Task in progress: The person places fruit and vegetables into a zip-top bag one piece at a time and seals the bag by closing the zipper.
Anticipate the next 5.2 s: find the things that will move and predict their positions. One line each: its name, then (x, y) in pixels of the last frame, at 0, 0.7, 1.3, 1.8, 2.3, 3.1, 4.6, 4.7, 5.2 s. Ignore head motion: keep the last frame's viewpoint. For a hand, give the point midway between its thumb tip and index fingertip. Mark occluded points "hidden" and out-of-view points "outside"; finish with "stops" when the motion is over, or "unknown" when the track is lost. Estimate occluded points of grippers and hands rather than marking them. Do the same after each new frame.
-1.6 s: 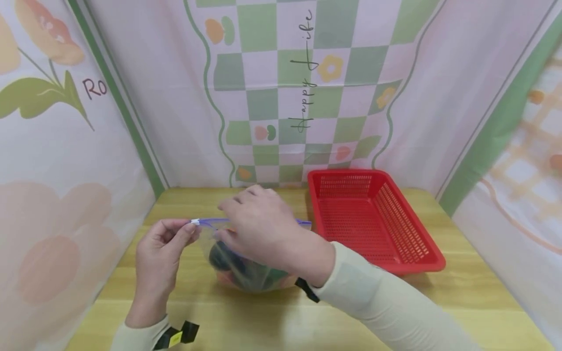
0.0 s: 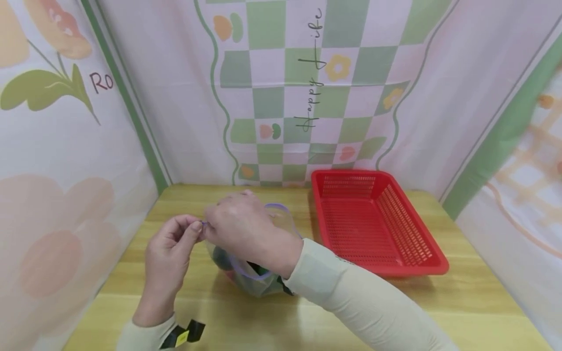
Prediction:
clear zip-top bag of fruit and vegetables: (255, 257) (256, 258) (257, 255) (257, 255) (256, 254) (257, 253) (248, 267) (246, 269) (247, 257)
left hand: (210, 224) (207, 221) (203, 219) (203, 218) (200, 219) (199, 218) (213, 232) (214, 230) (219, 216)
right hand: (229, 226) (264, 228) (293, 228) (304, 227) (323, 226) (327, 224) (316, 226) (314, 224) (310, 211)

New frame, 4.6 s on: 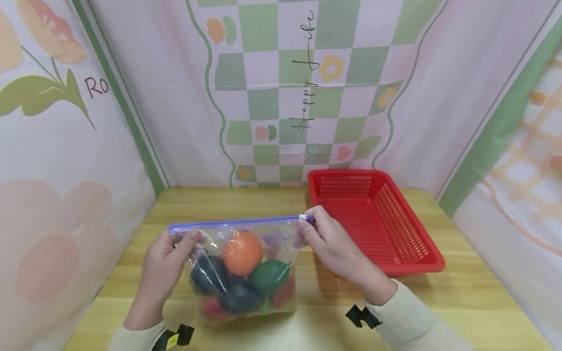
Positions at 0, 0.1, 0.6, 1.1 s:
clear zip-top bag of fruit and vegetables: (243, 268) (242, 269) (244, 258) (247, 257)
left hand: (209, 234) (210, 231) (215, 218) (224, 228)
right hand: (311, 226) (309, 224) (306, 212) (302, 214)

